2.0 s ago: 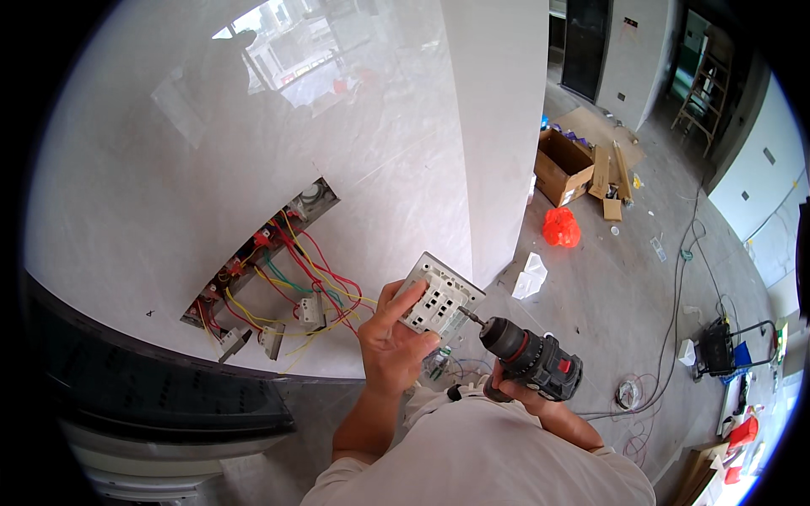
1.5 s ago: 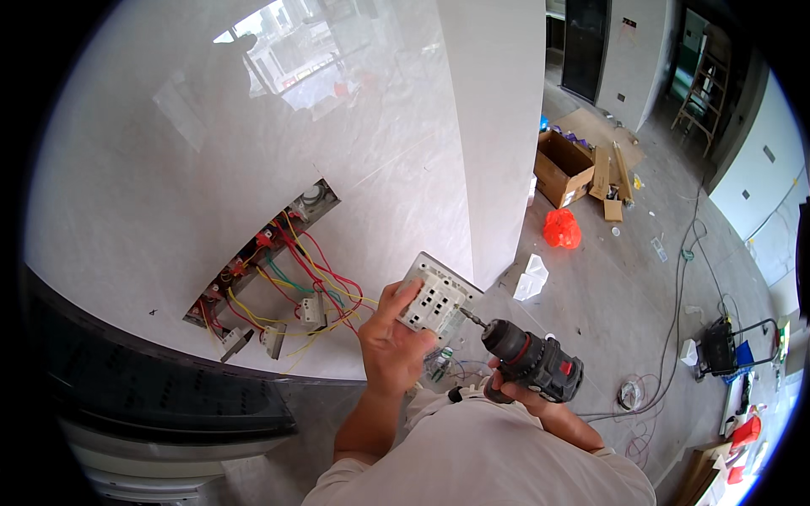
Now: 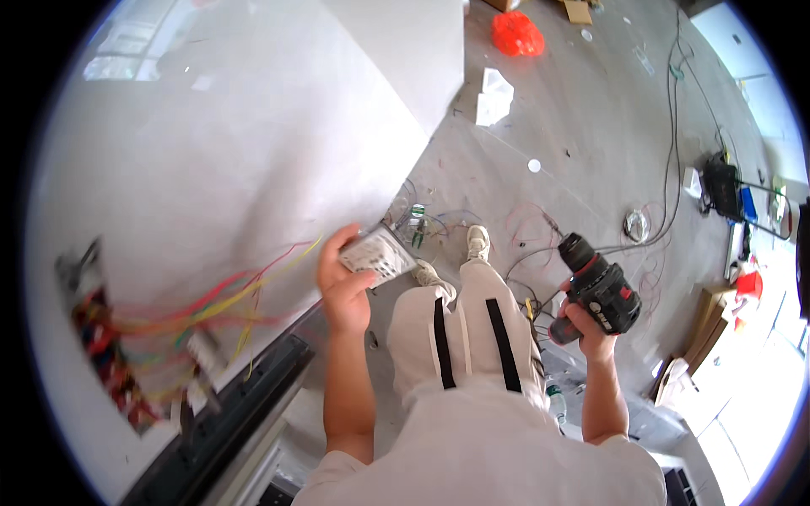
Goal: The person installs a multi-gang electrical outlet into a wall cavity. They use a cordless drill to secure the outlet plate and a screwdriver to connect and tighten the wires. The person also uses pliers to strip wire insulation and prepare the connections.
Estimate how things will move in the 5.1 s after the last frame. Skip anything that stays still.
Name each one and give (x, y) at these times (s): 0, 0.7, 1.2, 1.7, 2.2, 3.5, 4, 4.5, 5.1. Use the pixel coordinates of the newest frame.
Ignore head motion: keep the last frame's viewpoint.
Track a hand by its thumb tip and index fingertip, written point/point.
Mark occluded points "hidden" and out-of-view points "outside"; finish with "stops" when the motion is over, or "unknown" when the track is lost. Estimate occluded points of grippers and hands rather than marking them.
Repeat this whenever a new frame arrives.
white electrical outlet plate: (377, 257) (448, 248) (466, 247) (474, 334) (495, 468) (451, 343) (369, 389) (350, 347) (418, 269)
black and red cordless drill: (599, 288) (517, 237) (522, 229) (656, 296) (724, 427) (717, 480) (740, 446) (735, 305) (626, 269)
left hand: (363, 268)/(350, 226) (447, 232)/(443, 229) (464, 227)/(463, 226) (464, 281)/(464, 265) (494, 409)/(502, 415) (312, 363)/(373, 334) (258, 424)/(280, 390) (310, 335)/(322, 316) (409, 243)/(408, 245)
right hand: (572, 304)/(578, 277) (520, 263)/(519, 255) (515, 270)/(516, 258) (543, 350)/(553, 325) (572, 384)/(567, 348) (582, 405)/(571, 382) (618, 376)/(610, 334) (696, 302)/(705, 267) (606, 297)/(615, 277)

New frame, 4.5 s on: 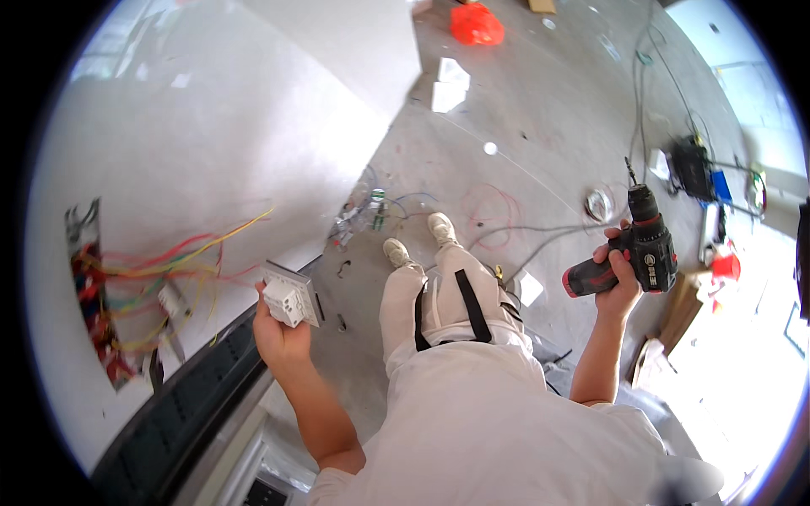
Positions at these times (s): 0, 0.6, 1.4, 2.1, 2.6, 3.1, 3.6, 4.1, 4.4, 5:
white electrical outlet plate: (290, 297) (370, 245) (395, 239) (383, 219) (387, 211) (401, 199) (406, 205) (410, 204) (410, 204) (405, 197)
black and red cordless drill: (647, 247) (544, 228) (451, 187) (425, 184) (433, 190) stops
left hand: (258, 286)/(268, 270) (361, 222)/(361, 224) (398, 228)/(395, 227) (379, 207)/(389, 214) (371, 203)/(384, 202) (391, 194)/(397, 194) (399, 196)/(405, 196) (402, 195)/(410, 195) (403, 194)/(410, 194) (401, 194)/(402, 192)
right hand: (616, 255)/(629, 221) (535, 260)/(548, 243) (461, 210)/(461, 202) (439, 204)/(429, 195) (422, 232)/(421, 230) (406, 198)/(407, 195) stops

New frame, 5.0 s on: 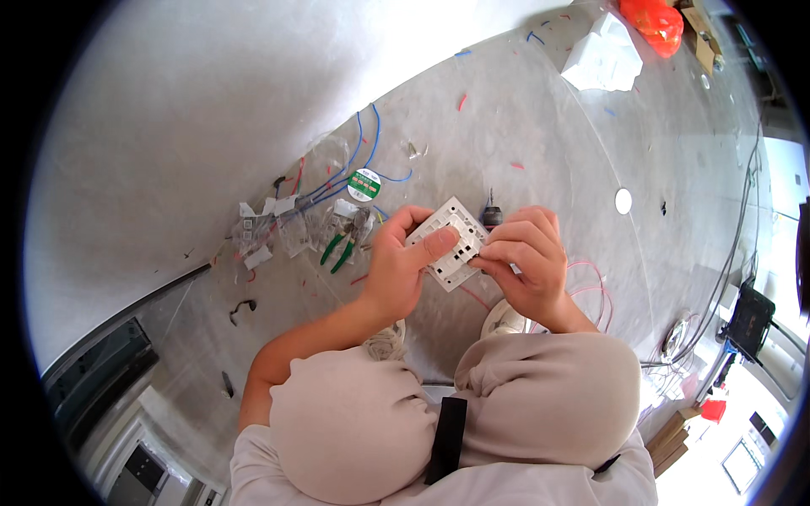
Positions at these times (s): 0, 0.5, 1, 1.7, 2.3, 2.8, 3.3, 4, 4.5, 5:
white electrical outlet plate: (451, 243) (453, 235) (454, 262) (455, 272) (450, 260) (417, 221) (420, 216) (429, 227) (430, 228) (426, 221)
black and red cordless drill: (492, 216) (492, 216) (492, 216) (492, 216) (492, 216) (503, 248) (557, 306) (519, 321) (520, 317) (531, 311)
left hand: (446, 228)/(442, 219) (453, 234)/(440, 217) (441, 223)/(465, 233) (447, 229)/(475, 240) (433, 215)/(460, 232) (384, 183)/(417, 193) (373, 184)/(408, 182) (383, 195)/(422, 191) (382, 196)/(421, 192) (372, 195)/(410, 188)
right hand: (476, 259)/(489, 249) (479, 258)/(494, 250) (473, 259)/(479, 243) (482, 259)/(479, 253) (509, 261)/(513, 238) (526, 273)/(525, 234) (555, 315)/(552, 261) (534, 320)/(526, 280) (529, 318)/(526, 282) (518, 316)/(524, 286)

